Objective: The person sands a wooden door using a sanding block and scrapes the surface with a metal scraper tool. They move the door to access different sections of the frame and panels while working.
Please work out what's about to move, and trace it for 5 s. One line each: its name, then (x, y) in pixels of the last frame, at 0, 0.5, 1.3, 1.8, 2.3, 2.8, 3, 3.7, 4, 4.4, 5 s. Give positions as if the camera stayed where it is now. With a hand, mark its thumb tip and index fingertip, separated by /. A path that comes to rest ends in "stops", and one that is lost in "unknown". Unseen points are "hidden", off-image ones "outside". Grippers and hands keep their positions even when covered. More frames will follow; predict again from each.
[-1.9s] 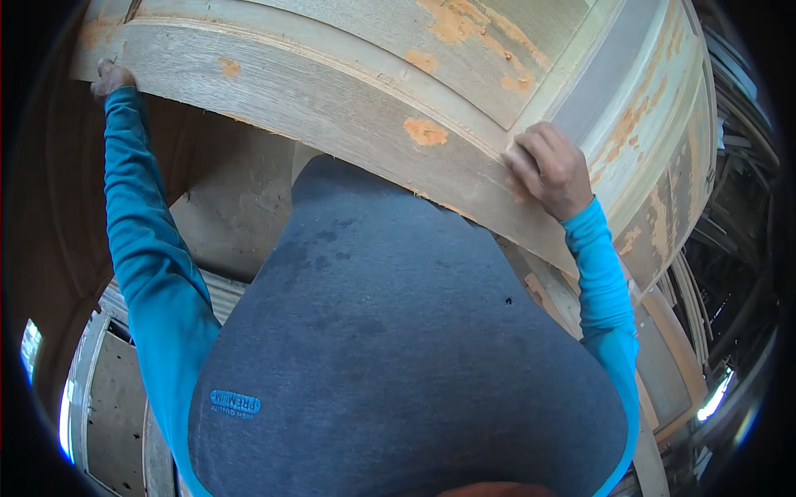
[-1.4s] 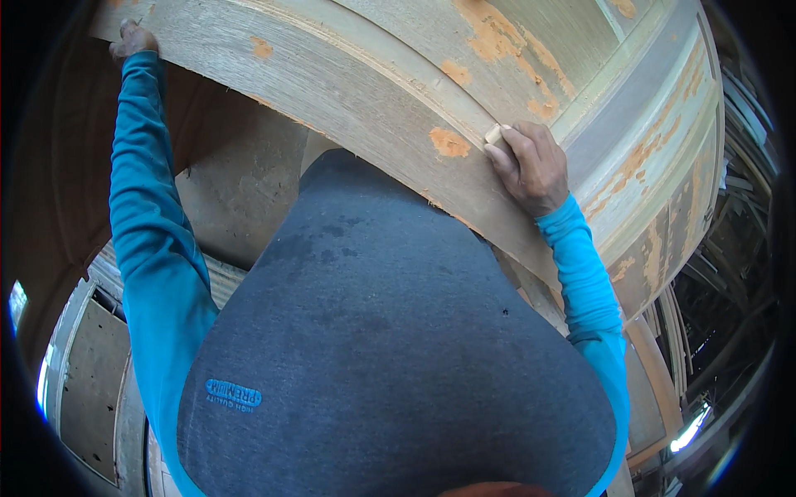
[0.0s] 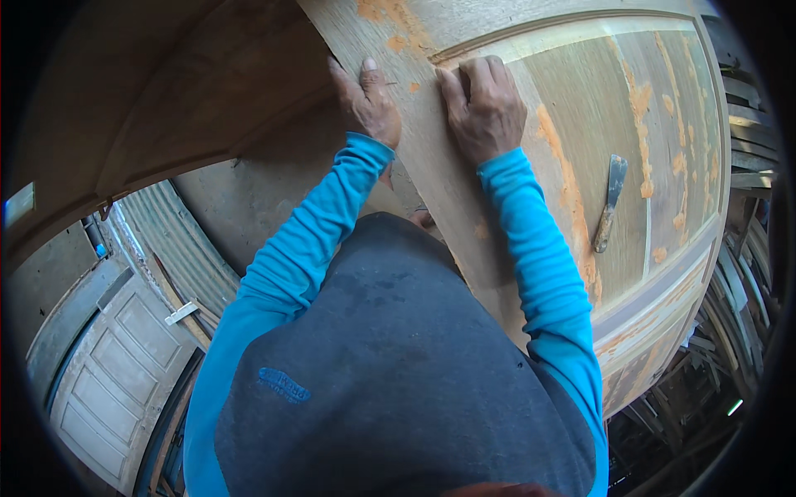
small folded sandpaper block: (458, 72) (469, 98) (492, 158) (515, 212) (534, 258) (546, 278) (542, 287) (552, 321) (550, 347) (566, 338) (569, 339)
left hand: (369, 61)/(332, 53) (378, 75)/(348, 55) (383, 92)/(352, 71) (374, 71)/(343, 63) (377, 46)/(341, 49) (356, 92)/(311, 82) (280, 189)/(267, 186) (343, 284)/(333, 271) (341, 283)/(331, 274) (364, 260)/(350, 246) (362, 190)/(351, 176)
right hand: (448, 83)/(466, 85) (468, 116)/(479, 86) (492, 175)/(500, 151) (512, 215)/(519, 204) (533, 260)/(540, 248) (543, 282)/(550, 268) (542, 293)/(549, 284) (552, 331)/(558, 324) (547, 352)/(556, 346) (563, 341)/(576, 333) (568, 338)/(580, 335)

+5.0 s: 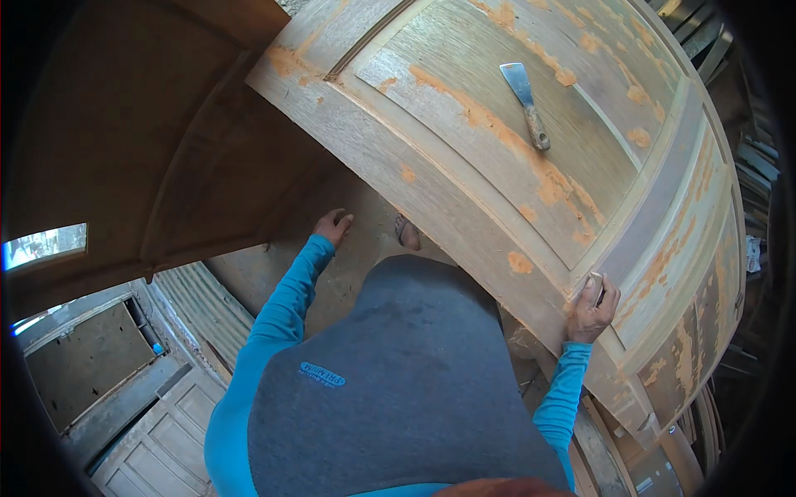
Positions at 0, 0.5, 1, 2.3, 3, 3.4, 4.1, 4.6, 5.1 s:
small folded sandpaper block: (596, 285) (597, 289) (595, 285) (364, 59) (383, 52) (399, 42) (416, 20) outside outside
left hand: (351, 217)/(343, 211) (338, 195)/(334, 193) (367, 230)/(361, 241) (363, 73)/(358, 45) (380, 63)/(385, 41) (399, 51)/(405, 31) (414, 26)/(417, 11) outside outside
right hand: (593, 283)/(606, 275) (595, 287)/(607, 282) (591, 278)/(600, 276) (412, 137)/(432, 120) (412, 139)/(428, 121) (412, 143)/(430, 130) (408, 130)/(426, 122) stops

